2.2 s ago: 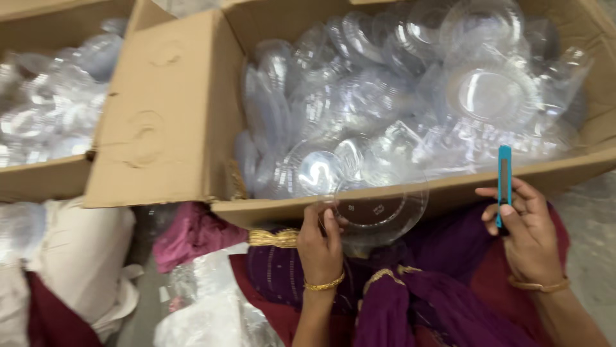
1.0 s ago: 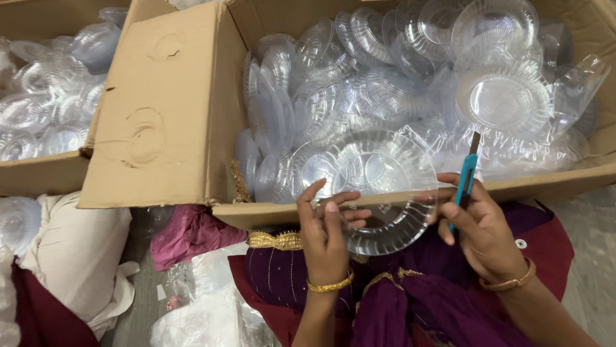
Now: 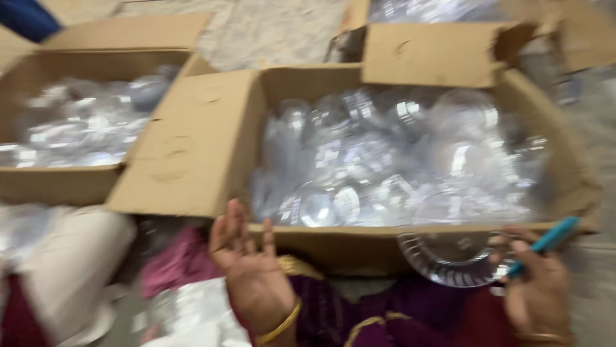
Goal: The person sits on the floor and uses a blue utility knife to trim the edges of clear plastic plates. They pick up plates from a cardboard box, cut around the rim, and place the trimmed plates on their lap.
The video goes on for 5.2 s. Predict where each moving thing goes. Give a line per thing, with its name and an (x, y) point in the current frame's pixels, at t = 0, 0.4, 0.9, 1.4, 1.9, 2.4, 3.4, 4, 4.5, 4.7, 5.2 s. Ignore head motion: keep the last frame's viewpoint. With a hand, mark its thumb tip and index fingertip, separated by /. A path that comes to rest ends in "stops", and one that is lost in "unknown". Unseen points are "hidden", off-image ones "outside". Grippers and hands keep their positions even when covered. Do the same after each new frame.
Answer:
blue utility knife: (545, 243) (530, 248) (526, 253) (458, 282) (452, 279) (464, 279) (423, 323) (464, 311) (367, 279) (363, 292) (370, 303)
clear plastic plate: (454, 241) (441, 239) (438, 257) (392, 292) (377, 309) (346, 321) outside outside (364, 312) (372, 293) (350, 283)
left hand: (236, 255)/(220, 220) (268, 258)/(274, 224) (295, 267)/(299, 235) (344, 267)/(334, 232) (336, 280)/(345, 253) (308, 290)/(310, 247) (388, 324)/(399, 344) (349, 309)/(366, 319) (308, 270)/(323, 263) (315, 265)/(329, 250) (291, 267)/(307, 247)
right hand: (516, 247)/(509, 237) (505, 254)/(496, 239) (505, 256)/(494, 240) (441, 289)/(432, 273) (451, 284)/(430, 263) (462, 274)/(446, 253) (428, 329)/(406, 327) (459, 307)/(441, 311) (355, 292)/(357, 277) (350, 309)/(345, 290) (368, 309)/(357, 288)

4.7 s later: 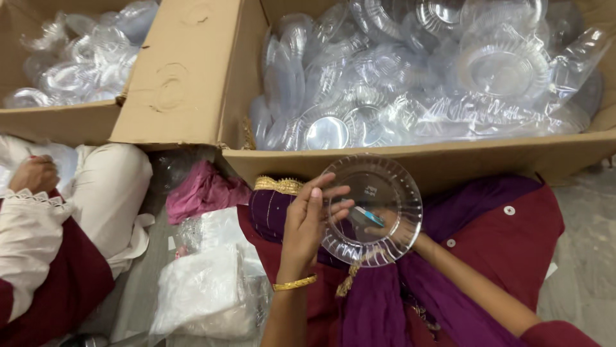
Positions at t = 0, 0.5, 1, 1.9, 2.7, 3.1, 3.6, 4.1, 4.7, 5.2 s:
blue utility knife: (372, 217) (378, 227) (402, 226) (464, 222) (506, 225) (467, 161) (423, 87) (434, 190) (401, 242) (411, 254)
clear plastic plate: (367, 210) (333, 199) (394, 220) (375, 198) (385, 217) (398, 245) (375, 241) stops
clear plastic plate: hidden hidden hidden hidden hidden hidden (377, 101) (366, 230) (358, 293) (359, 298)
left hand: (316, 189)/(331, 175) (291, 190)/(308, 172) (370, 213)/(366, 185) (335, 191)/(330, 164) (362, 206)/(353, 181) (377, 231)/(381, 210) (317, 192)/(313, 174) (328, 196)/(330, 175) (346, 237)/(352, 238) (346, 245)/(353, 249)
right hand: (358, 232)/(354, 216) (376, 232)/(365, 214) (555, 215)/(544, 202) (460, 228)/(454, 204) (511, 206)/(498, 194) (444, 169)/(447, 154) (404, 86)/(408, 76) (435, 195)/(420, 179) (433, 311)/(407, 256) (434, 309)/(413, 262)

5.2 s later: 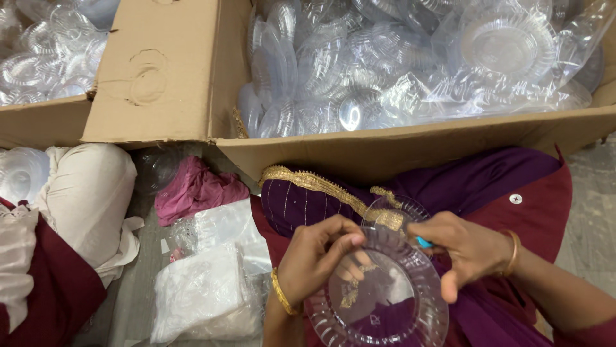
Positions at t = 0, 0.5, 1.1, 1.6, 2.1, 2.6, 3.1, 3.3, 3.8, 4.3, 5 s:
blue utility knife: (424, 241) (440, 285) (424, 245) (425, 247) (427, 249) (436, 281) (440, 216) (452, 196) (446, 200) (448, 202) (498, 182)
clear plastic plate: (376, 292) (371, 295) (380, 299) (376, 297) (380, 301) (365, 287) (347, 190) (344, 166) (335, 152) (357, 136) (416, 165)
left hand: (359, 237)/(365, 240) (350, 235)/(355, 242) (360, 239)/(364, 242) (351, 240)/(356, 243) (360, 244)/(365, 249) (338, 229)/(345, 233) (293, 176)/(288, 152) (290, 167)/(277, 140) (285, 171)/(274, 146) (325, 168)/(320, 144) (360, 174)/(375, 156)
right hand: (455, 297)/(425, 249) (451, 309)/(427, 287) (428, 246)/(426, 259) (430, 251)/(433, 259) (435, 254)/(442, 261) (448, 275)/(439, 278) (439, 215)/(422, 198) (455, 204)/(444, 176) (445, 208)/(435, 175) (452, 202)/(439, 180) (476, 177)/(471, 153)

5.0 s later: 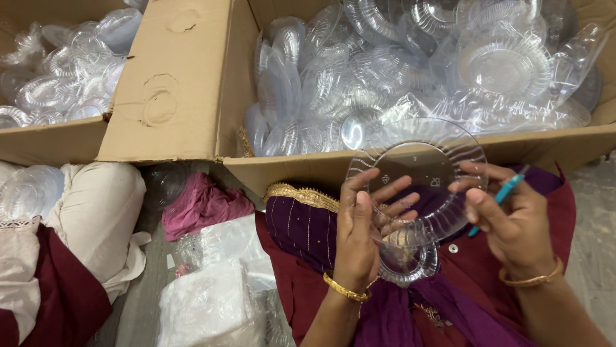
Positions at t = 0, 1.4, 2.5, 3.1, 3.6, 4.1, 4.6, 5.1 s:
blue utility knife: (499, 200) (466, 248) (504, 133) (561, 203) (554, 221) (561, 69) outside (543, 208)
clear plastic plate: (417, 183) (450, 315) (415, 146) (459, 187) (460, 184) (408, 243) (422, 242) (422, 242)
clear plastic plate: hidden hidden hidden hidden hidden hidden (541, 72) (441, 205)
left hand: (361, 192)/(377, 174) (434, 249)/(416, 265) (376, 154)/(365, 122) (411, 202)/(397, 160) (390, 192)/(393, 157) (379, 222)/(373, 197) (419, 206)/(426, 187) (388, 193)/(392, 170)
right hand: (477, 195)/(472, 171) (532, 308)/(466, 268) (462, 126)/(471, 113) (517, 182)/(513, 176) (523, 195)/(510, 195) (539, 72)/(554, 76) (585, 59)/(585, 50) (515, 181)/(491, 167)

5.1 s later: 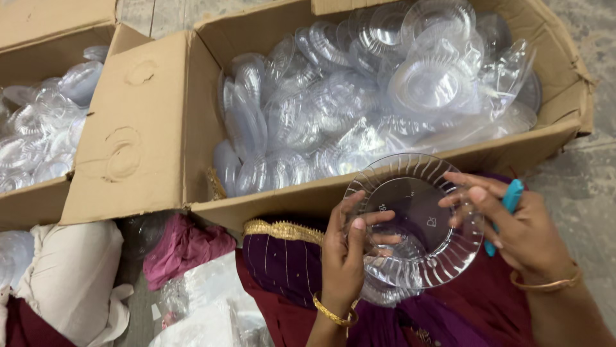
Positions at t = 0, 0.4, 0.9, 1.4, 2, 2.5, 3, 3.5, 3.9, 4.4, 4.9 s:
blue utility knife: (504, 214) (516, 225) (499, 219) (489, 71) (553, 93) (536, 184) (560, 205) (500, 213) (484, 83) (532, 143) (473, 73)
clear plastic plate: (412, 222) (403, 242) (411, 226) (386, 265) (387, 265) (387, 265) (387, 265) (387, 265) hidden hidden hidden
clear plastic plate: hidden hidden hidden hidden (468, 74) (456, 186) (456, 201) (410, 232) (391, 264) stops
clear plastic plate: hidden hidden hidden hidden hidden (391, 197) (362, 201) (394, 238) (388, 266) hidden hidden
clear plastic plate: hidden hidden hidden hidden hidden hidden hidden hidden hidden (444, 164) (403, 192)
left hand: (357, 218)/(360, 194) (345, 231)/(353, 212) (321, 237)/(365, 198) (380, 228)/(367, 195) (384, 195)/(378, 176) (349, 199)/(354, 181) (319, 211)/(327, 194) (362, 229)/(353, 199) (366, 267)/(357, 233) (366, 196)/(367, 173) (350, 206)/(352, 186)
right hand: (475, 191)/(453, 179) (507, 221)/(478, 200) (463, 203)/(453, 183) (461, 80)/(490, 79) (513, 82)/(526, 69) (501, 168)/(497, 160) (520, 181)/(512, 174) (473, 202)/(458, 198) (457, 99)/(480, 94) (492, 132)/(491, 126) (440, 90)/(468, 83)

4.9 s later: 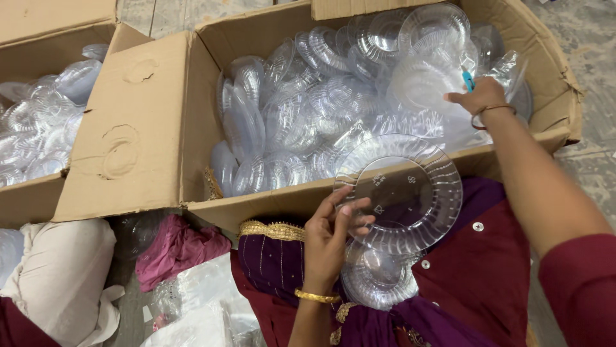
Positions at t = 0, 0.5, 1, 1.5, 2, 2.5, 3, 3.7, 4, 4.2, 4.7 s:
blue utility knife: (468, 80) (482, 96) (459, 219) (428, 251) (414, 273) (418, 279) (428, 287) (439, 306) (435, 299) (443, 315) (443, 318)
clear plastic plate: (398, 194) (381, 195) (387, 229) (385, 336) outside outside outside outside stops
left hand: (347, 207)/(349, 187) (332, 213)/(324, 187) (339, 215)/(341, 202) (384, 269)/(390, 279) (401, 278)/(406, 279) (404, 285)/(408, 286) (401, 289)/(404, 296) (381, 283)/(390, 299) (380, 284)/(388, 298) (375, 282)/(383, 300) (378, 286)/(387, 302)
right hand: (435, 96)/(462, 90) (457, 92)/(473, 68) (436, 215)/(423, 191) (430, 260)/(404, 250) (438, 267)/(425, 283) (432, 279)/(421, 289) (438, 287)/(451, 290) (449, 310)/(454, 317) (446, 303)/(450, 310) (451, 317)/(449, 320) (452, 324)/(431, 328)

